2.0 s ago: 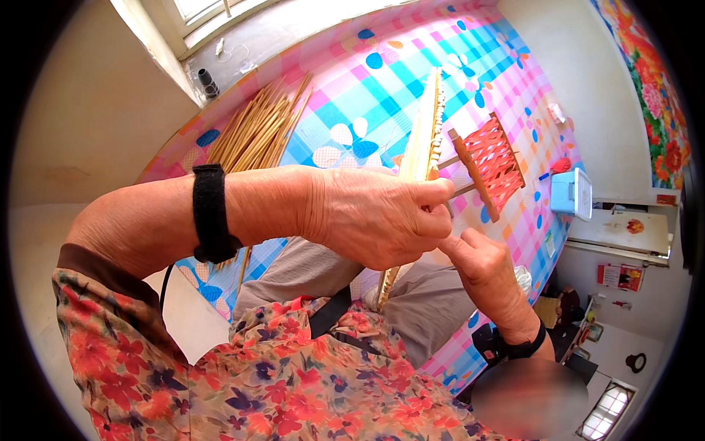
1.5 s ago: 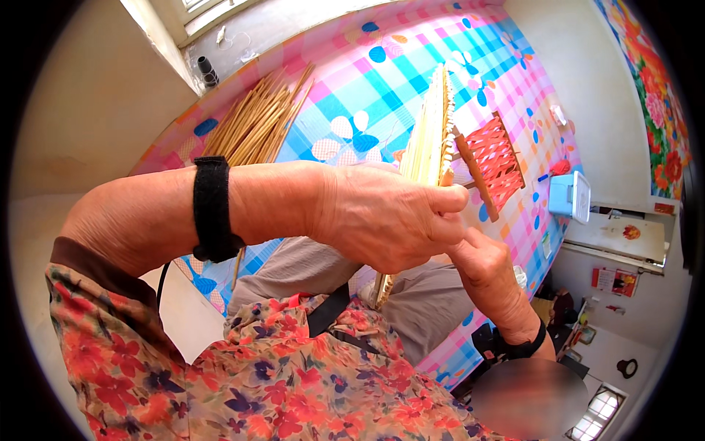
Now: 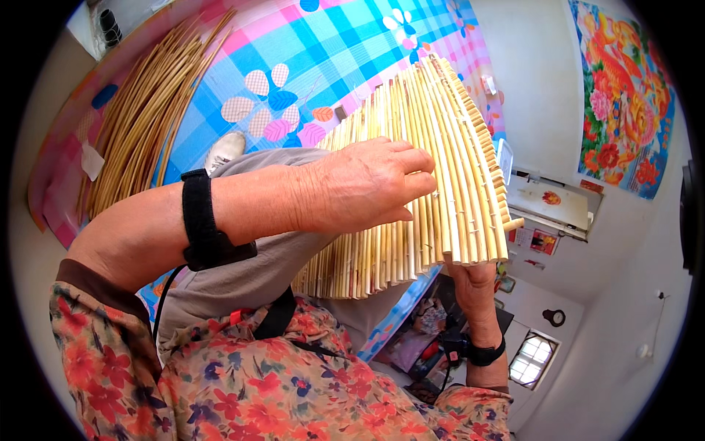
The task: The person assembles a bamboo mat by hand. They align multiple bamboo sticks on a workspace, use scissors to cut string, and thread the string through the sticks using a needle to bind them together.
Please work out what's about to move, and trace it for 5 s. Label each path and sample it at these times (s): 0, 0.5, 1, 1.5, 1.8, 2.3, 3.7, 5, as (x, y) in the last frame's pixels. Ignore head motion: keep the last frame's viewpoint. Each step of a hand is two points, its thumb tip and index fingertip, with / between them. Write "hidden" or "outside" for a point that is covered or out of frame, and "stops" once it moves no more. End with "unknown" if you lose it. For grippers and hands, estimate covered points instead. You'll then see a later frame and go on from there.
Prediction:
bamboo stick mat: (397, 193) (406, 183) (413, 195) (408, 195) (410, 200) (417, 195) (371, 159) (400, 183)
left hand: (393, 218)/(429, 187) (394, 220)/(490, 169) (388, 217)/(487, 180) (401, 211)/(493, 181) (403, 203)/(448, 172) (381, 250)/(417, 227) (341, 251)/(344, 201) (350, 237)/(385, 203)
right hand: (444, 258)/(444, 247) (430, 255)/(429, 244) (421, 245)/(420, 233) (428, 245)/(426, 236) (448, 254)/(441, 254) (454, 263)/(450, 261) (388, 230)/(380, 217) (366, 253)/(412, 221)

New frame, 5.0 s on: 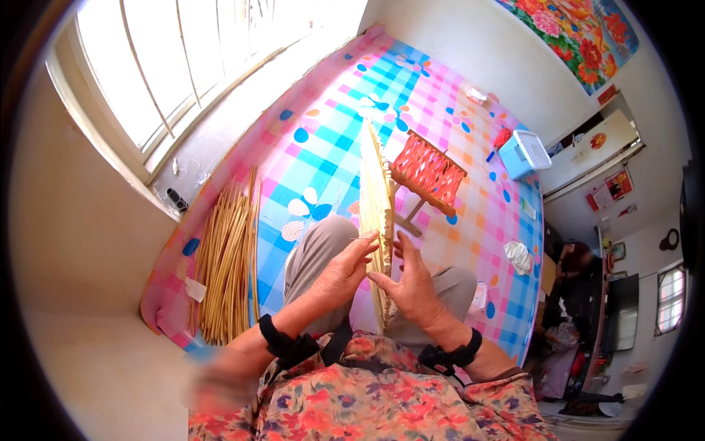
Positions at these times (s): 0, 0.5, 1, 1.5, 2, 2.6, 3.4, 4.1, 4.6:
bamboo stick mat: (377, 215) (372, 200) (422, 157) (443, 191) (410, 239) (389, 243) (381, 242) (379, 246) (376, 249)
long metal needle: hidden hidden (485, 146) hidden hidden hidden hidden (324, 194) (325, 203)
left hand: (368, 265)/(378, 232) (344, 174)/(335, 121) (370, 160)/(365, 124) (381, 194)/(386, 173) (348, 234)/(353, 224) (308, 241)/(312, 237) (310, 196)/(300, 207) (305, 204)/(294, 217) (288, 202)/(282, 213)
right hand: (379, 269)/(400, 234) (434, 212)/(443, 188) (526, 127)/(520, 100) (511, 78)/(516, 63) (365, 177)/(367, 172) (328, 190)/(329, 189) (315, 198)/(318, 199) (337, 186)/(339, 190) (460, 272)/(469, 256)

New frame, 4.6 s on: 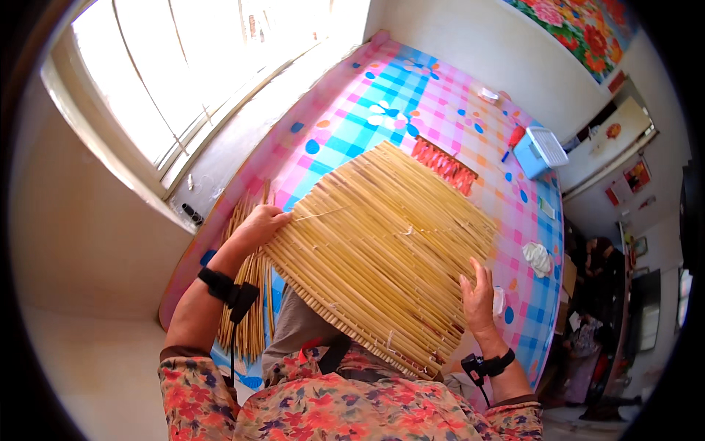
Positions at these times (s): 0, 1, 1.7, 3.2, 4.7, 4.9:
bamboo stick mat: (380, 256) (434, 167) (430, 180) stops
scissors: hidden hidden (442, 349) (433, 354) (395, 242) (393, 234)
long metal needle: (322, 214) (375, 169) (396, 190) (396, 190) hidden hidden
thin white string: (300, 218) (359, 184) hidden (385, 196) (382, 229) (381, 224)
left hand: (289, 214)/(286, 224) (355, 188)/(356, 199) (369, 219)/(361, 217) (382, 215)/(383, 214) (377, 225)/(376, 229) (376, 224)/(376, 228)
right hand: (465, 277)/(475, 260) (481, 315)/(473, 314) (429, 360)/(427, 359) (426, 348)/(425, 355) (395, 232)/(389, 246) (391, 225)/(387, 239)

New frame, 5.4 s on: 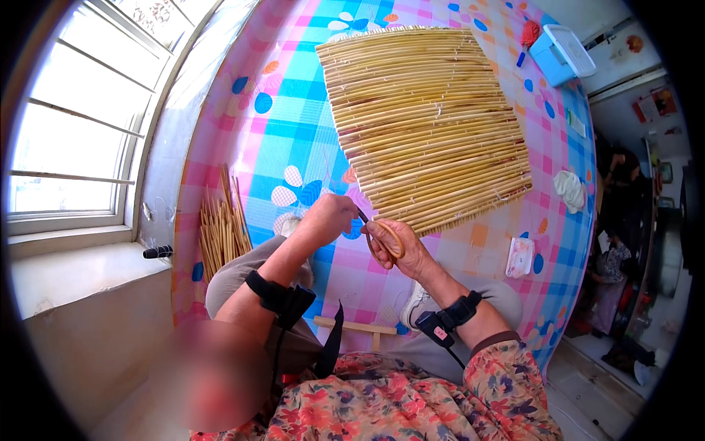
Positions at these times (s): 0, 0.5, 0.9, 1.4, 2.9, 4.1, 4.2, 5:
scissors: (377, 233) (375, 230) (373, 236) (552, 253) hidden hidden hidden hidden
left hand: (352, 213)/(355, 217) (353, 216)/(357, 219) (338, 195)/(347, 187) (363, 222)/(373, 219) (243, 179)/(256, 159) (205, 254)/(216, 240) (204, 256)/(216, 242) (187, 216)/(203, 194)
right hand: (371, 222)/(365, 237) (366, 224)/(370, 238) (366, 244)/(369, 232) (548, 252)/(551, 244) (244, 436)/(245, 432) outside outside outside

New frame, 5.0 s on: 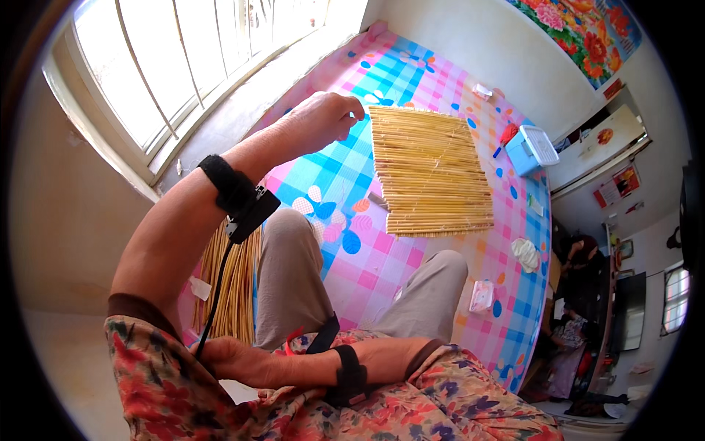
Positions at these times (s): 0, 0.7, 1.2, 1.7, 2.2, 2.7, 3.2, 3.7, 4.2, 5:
left hand: (350, 120)/(357, 119) (367, 95)/(373, 93) (367, 95)/(375, 91) (365, 109)/(370, 107) (367, 111)/(374, 108) (375, 107)/(381, 105) (373, 99)/(380, 97) (368, 97)/(374, 95) (348, 111)/(354, 108) (339, 233)/(345, 230)
right hand: (200, 377)/(184, 373) (208, 345)/(194, 343) (212, 314)/(201, 316) (205, 378)/(199, 393) (212, 425)/(192, 426) (204, 420)/(175, 412) (215, 397)/(195, 400) (215, 370)/(207, 370) (266, 369)/(256, 371) (363, 240)/(351, 239)

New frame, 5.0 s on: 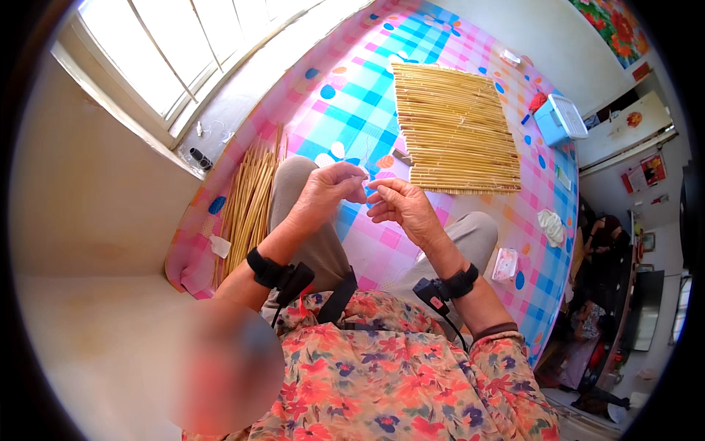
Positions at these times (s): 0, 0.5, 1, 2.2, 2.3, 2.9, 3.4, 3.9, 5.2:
long metal needle: (367, 185) (358, 203) (389, 195) (379, 184) (383, 173) (370, 165) (440, 207) (444, 236) (414, 198)
thin white string: (365, 176) (356, 204) (380, 201) (363, 182) (365, 173) hidden hidden hidden hidden
left hand: (357, 178)/(364, 175) (353, 202)/(362, 179) (372, 200)/(376, 178) (348, 168)/(354, 147) (351, 167)/(356, 147) (334, 163)/(343, 150) (236, 191)/(234, 188) (234, 181)/(234, 180) (118, 49)/(127, 40)
right hand: (382, 186)/(370, 186) (373, 203)/(362, 199) (398, 192)/(393, 191) (384, 174)/(385, 172) (392, 176)/(393, 170) (384, 165)/(377, 152) (446, 204)/(444, 203) (447, 215)/(446, 216) (420, 202)/(418, 201)

